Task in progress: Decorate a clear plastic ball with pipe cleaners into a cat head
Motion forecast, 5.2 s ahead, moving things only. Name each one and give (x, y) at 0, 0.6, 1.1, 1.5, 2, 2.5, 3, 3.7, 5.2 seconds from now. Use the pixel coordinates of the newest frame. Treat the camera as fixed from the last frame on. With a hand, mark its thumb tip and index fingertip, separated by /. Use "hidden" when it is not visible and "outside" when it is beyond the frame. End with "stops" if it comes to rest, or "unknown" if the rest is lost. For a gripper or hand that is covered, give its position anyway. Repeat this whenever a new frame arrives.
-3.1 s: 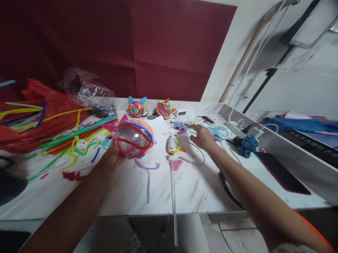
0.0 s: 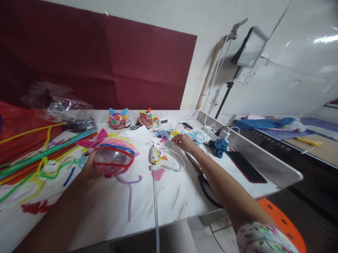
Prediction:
clear plastic ball with colorful pipe cleaner stripes: hidden (112, 153) (114, 154) (119, 156) stops
white hot glue gun: (158, 161) (158, 161) (158, 161) (166, 158) (165, 160) (154, 166) (153, 166) (158, 165) (156, 166)
right hand: (178, 142)/(171, 143) (175, 150)/(168, 152) unknown

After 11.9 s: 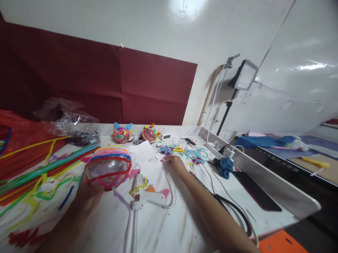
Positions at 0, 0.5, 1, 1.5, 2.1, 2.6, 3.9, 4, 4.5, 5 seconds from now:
clear plastic ball with colorful pipe cleaner stripes: hidden hidden (122, 174) (127, 177) (128, 178) (128, 177) (124, 180) (124, 180) (123, 178) (122, 178)
short light blue pipe cleaner: (165, 160) (172, 146) (159, 150) (127, 174) (124, 176) (125, 176) (119, 178) (119, 178) (121, 177) (123, 177)
right hand: (169, 163)/(164, 161) (173, 143)/(170, 142) (159, 146)/(162, 141) (139, 171)/(135, 176) (136, 174)/(133, 179) (137, 176)/(134, 179) (129, 179)/(126, 180) (129, 179)/(126, 180) (133, 178)/(128, 177) (133, 176)/(134, 179)

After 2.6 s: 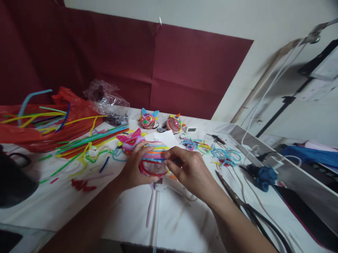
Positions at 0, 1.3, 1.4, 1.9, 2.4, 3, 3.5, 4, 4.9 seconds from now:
clear plastic ball with colorful pipe cleaner stripes: (155, 160) (151, 161) (151, 161) (150, 159) (149, 159) (149, 157) (149, 157) (148, 158) (148, 160)
short light blue pipe cleaner: (155, 158) (148, 158) (148, 158) (149, 158) (151, 158) (152, 155) (152, 153) (151, 154) (148, 152)
left hand: (156, 175)/(153, 149) (151, 159)/(150, 145) (150, 159)/(150, 145) (147, 157)/(146, 144) (146, 158)/(145, 144) (144, 155)/(143, 142) (141, 152)/(141, 140) (139, 152)/(141, 141) (139, 149)/(144, 144)
right hand: (167, 161)/(164, 162) (157, 161)/(155, 162) (157, 161)/(155, 162) (161, 161)/(157, 159) (161, 160)/(161, 163) (165, 157)/(163, 159) (165, 157)/(166, 158) (164, 161)/(167, 157) (165, 159)/(150, 158)

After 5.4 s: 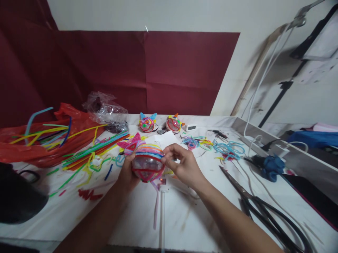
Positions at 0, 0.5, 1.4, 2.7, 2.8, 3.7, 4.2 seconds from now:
clear plastic ball with colorful pipe cleaner stripes: (148, 162) (147, 161) (142, 159) (152, 155) (152, 153) (148, 158) (147, 157)
short light blue pipe cleaner: (150, 154) (149, 154) (146, 151) (153, 148) (153, 147) hidden hidden
left hand: (138, 152)/(144, 152) (136, 152)/(144, 152) (130, 151)/(138, 150) (135, 148)/(136, 143) unknown
right hand: (161, 159)/(161, 155) (156, 162)/(167, 157) (155, 160)/(163, 158) (164, 153)/(167, 151) (164, 152)/(168, 150) (159, 154)/(159, 151) (155, 155)/(161, 156)

